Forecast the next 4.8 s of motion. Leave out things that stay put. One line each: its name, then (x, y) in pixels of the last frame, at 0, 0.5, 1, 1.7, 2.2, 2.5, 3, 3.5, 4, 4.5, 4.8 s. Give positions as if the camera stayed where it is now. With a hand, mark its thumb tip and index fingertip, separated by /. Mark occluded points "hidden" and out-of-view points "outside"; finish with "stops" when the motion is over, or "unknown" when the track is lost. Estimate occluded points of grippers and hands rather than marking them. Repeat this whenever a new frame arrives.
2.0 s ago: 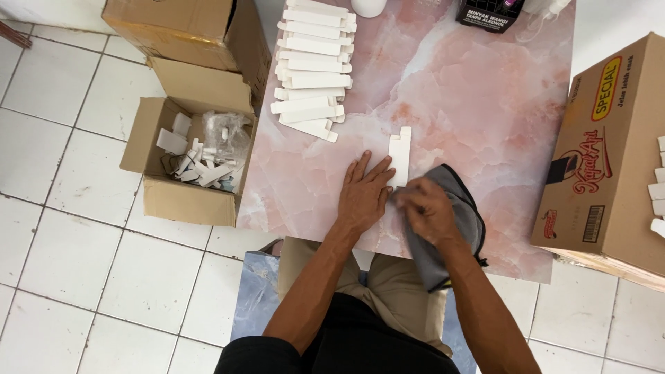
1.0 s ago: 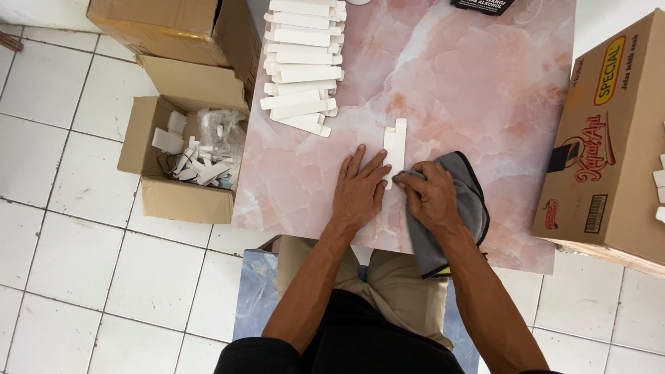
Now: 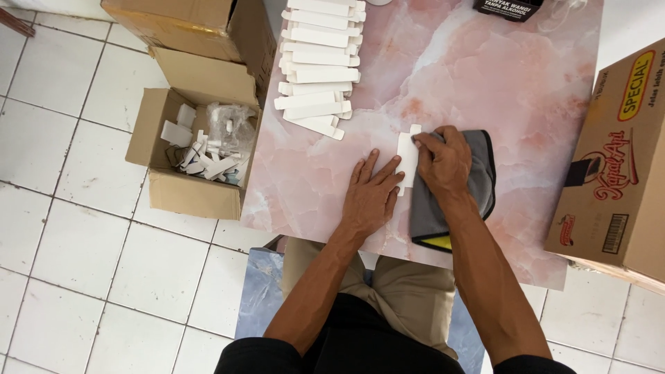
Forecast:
flattened small white carton: (407, 160) (406, 159) (403, 160) (408, 171) (416, 185) (416, 189) (414, 189) (414, 185) (412, 190) stops
gray and yellow microfiber cloth: (457, 188) (457, 178) (451, 188) (492, 226) (493, 234) (470, 235) (469, 222) (449, 257) (463, 228) (452, 264) (458, 252)
left hand: (396, 188)/(402, 175) (396, 188)/(402, 176) (398, 187)/(402, 178) (384, 180)/(425, 158) (422, 169)/(406, 157) (401, 197)/(409, 188) (401, 203)/(408, 190) (400, 205)/(407, 194) (402, 208)/(406, 202) (399, 203)/(405, 201) (401, 203)/(405, 192)
right hand: (423, 138)/(416, 139) (428, 125)/(422, 125) (402, 148)/(400, 148) (473, 176)/(473, 168) (472, 180)/(474, 175) (428, 189)/(425, 186) (444, 163)/(440, 163) (419, 204)/(414, 198) (439, 170)/(437, 168) (415, 213)/(410, 207) (425, 202)/(418, 197)

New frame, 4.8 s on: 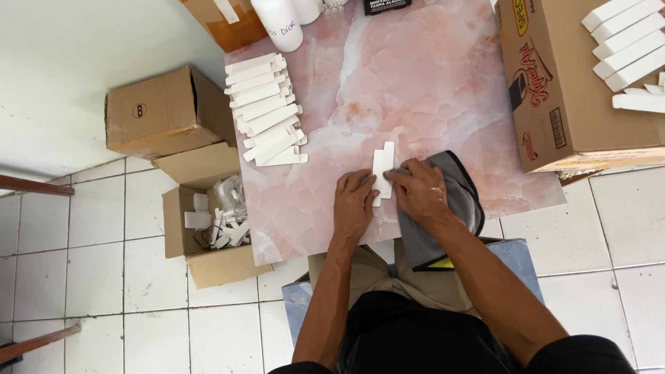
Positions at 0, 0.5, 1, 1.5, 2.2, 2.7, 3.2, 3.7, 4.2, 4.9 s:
gray and yellow microfiber cloth: (444, 208) (440, 226) (434, 201) (429, 185) (431, 205) (434, 223) (438, 213) (442, 172) (478, 168) (450, 193)
left hand: (377, 189)/(376, 178) (376, 189)/(374, 177) (378, 189)/(375, 179) (375, 193)/(376, 182) (375, 192)/(367, 158) (363, 188)/(374, 163) (386, 192)/(381, 175) (401, 184)/(386, 175) (374, 176)/(368, 155) (390, 189)/(387, 178)
right hand: (396, 178)/(388, 177) (391, 197)/(384, 196) (385, 175)/(378, 176) (382, 154)/(376, 154) (380, 180)/(374, 181) (381, 201)/(376, 202) (401, 176)/(394, 173) (403, 132)/(397, 130) (450, 117)/(447, 112) (398, 170)/(391, 172)

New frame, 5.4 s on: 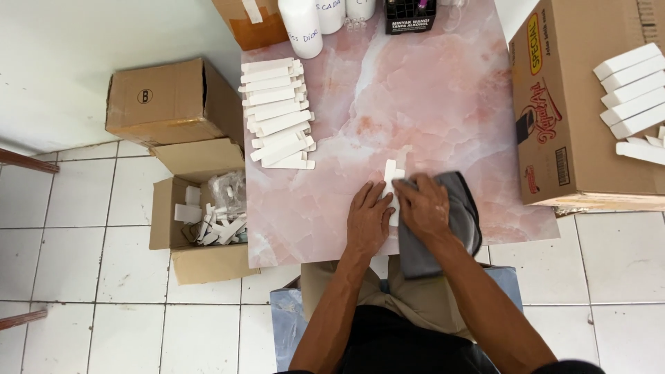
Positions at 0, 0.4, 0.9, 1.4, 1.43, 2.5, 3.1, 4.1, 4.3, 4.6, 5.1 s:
gray and yellow microfiber cloth: (444, 222) (435, 215) (434, 216) (430, 204) (430, 202) (446, 212) (448, 231) (438, 223) (436, 210) (434, 207) (432, 219)
left hand: (392, 206)/(391, 195) (392, 207)/(392, 196) (389, 207)/(391, 196) (386, 207)/(391, 195) (386, 207)/(391, 195) (381, 198)/(387, 196) (382, 199)/(387, 194) (388, 204)/(388, 195) (388, 205)/(388, 197) stops
right hand: (400, 188)/(395, 185) (398, 178)/(393, 177) (388, 183)/(388, 182) (393, 160)/(393, 158) (393, 159)/(393, 157) (399, 184)/(396, 183) (397, 207)/(393, 208) (394, 194)/(391, 195) (394, 176)/(391, 176) (393, 172)/(389, 170) (393, 189)/(384, 186)

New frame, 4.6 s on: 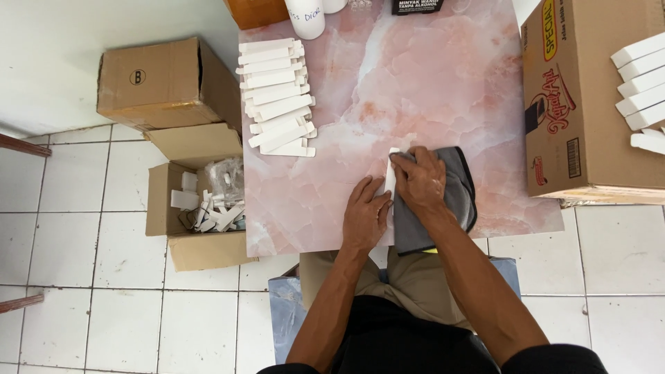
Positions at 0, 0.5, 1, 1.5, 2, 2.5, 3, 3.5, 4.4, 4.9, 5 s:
flattened small white carton: (391, 181) (388, 182) (393, 179) (400, 183) (387, 173) (383, 174) (381, 174) stops
gray and yellow microfiber cloth: (439, 198) (436, 210) (435, 192) (470, 202) (474, 203) (443, 211) (434, 198) (434, 195) (435, 193) (435, 198) (436, 201)
left hand: (388, 199)/(391, 192) (387, 200)/(388, 197) (377, 196)/(383, 191) (385, 187)/(407, 172) (387, 196)/(374, 176) (394, 218)/(383, 193) stops
right hand: (397, 161)/(393, 160) (396, 179)/(387, 175) (415, 136)/(412, 128) (449, 158)/(449, 149) (439, 158)/(440, 155) (390, 184)/(386, 185) (390, 162)/(386, 160) (383, 166)/(377, 166) (385, 165)/(381, 165) (387, 172)/(378, 173) (388, 176)/(378, 176)

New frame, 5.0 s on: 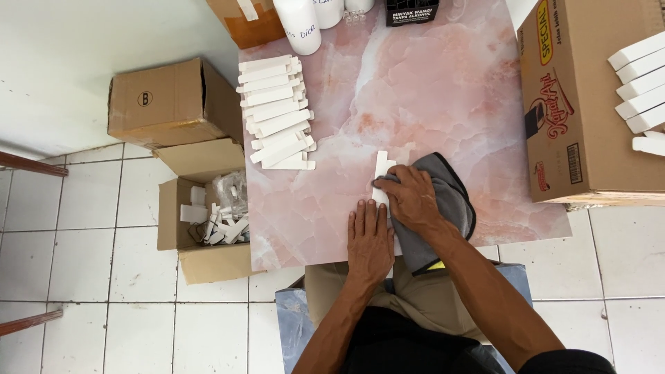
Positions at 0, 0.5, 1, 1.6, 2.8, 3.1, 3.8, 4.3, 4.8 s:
gray and yellow microfiber cloth: (437, 210) (441, 217) (444, 209) (444, 212) (446, 215) (448, 219) (452, 234) (447, 225) (443, 200)
right hand: (388, 186)/(379, 187) (390, 199)/(382, 201) (395, 189)/(383, 193) (393, 191)/(379, 196) (402, 189)/(389, 190) (400, 195)/(389, 195) (398, 221)/(387, 224) (397, 202)/(388, 202) (400, 164)/(391, 163)

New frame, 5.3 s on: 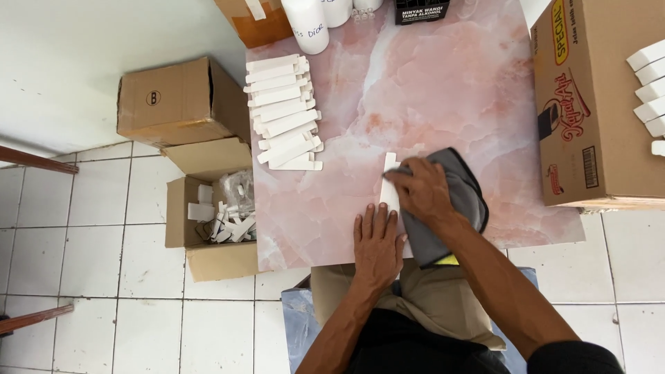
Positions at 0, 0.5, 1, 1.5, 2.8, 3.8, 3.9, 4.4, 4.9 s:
flattened small white carton: (389, 188) (393, 185) (399, 182) (414, 186) (410, 183) stops
gray and yellow microfiber cloth: (447, 205) (465, 198) (480, 212) (479, 211) stops
left hand: (405, 235)/(394, 212) (413, 211)/(384, 202) (391, 199)/(387, 197) (422, 216)/(416, 201) (423, 215)/(416, 199) stops
right hand: (394, 177)/(389, 180) (439, 151)/(436, 146) (452, 164)/(448, 160) (450, 164)/(447, 160) (447, 165)/(445, 161) (428, 180)/(423, 179) stops

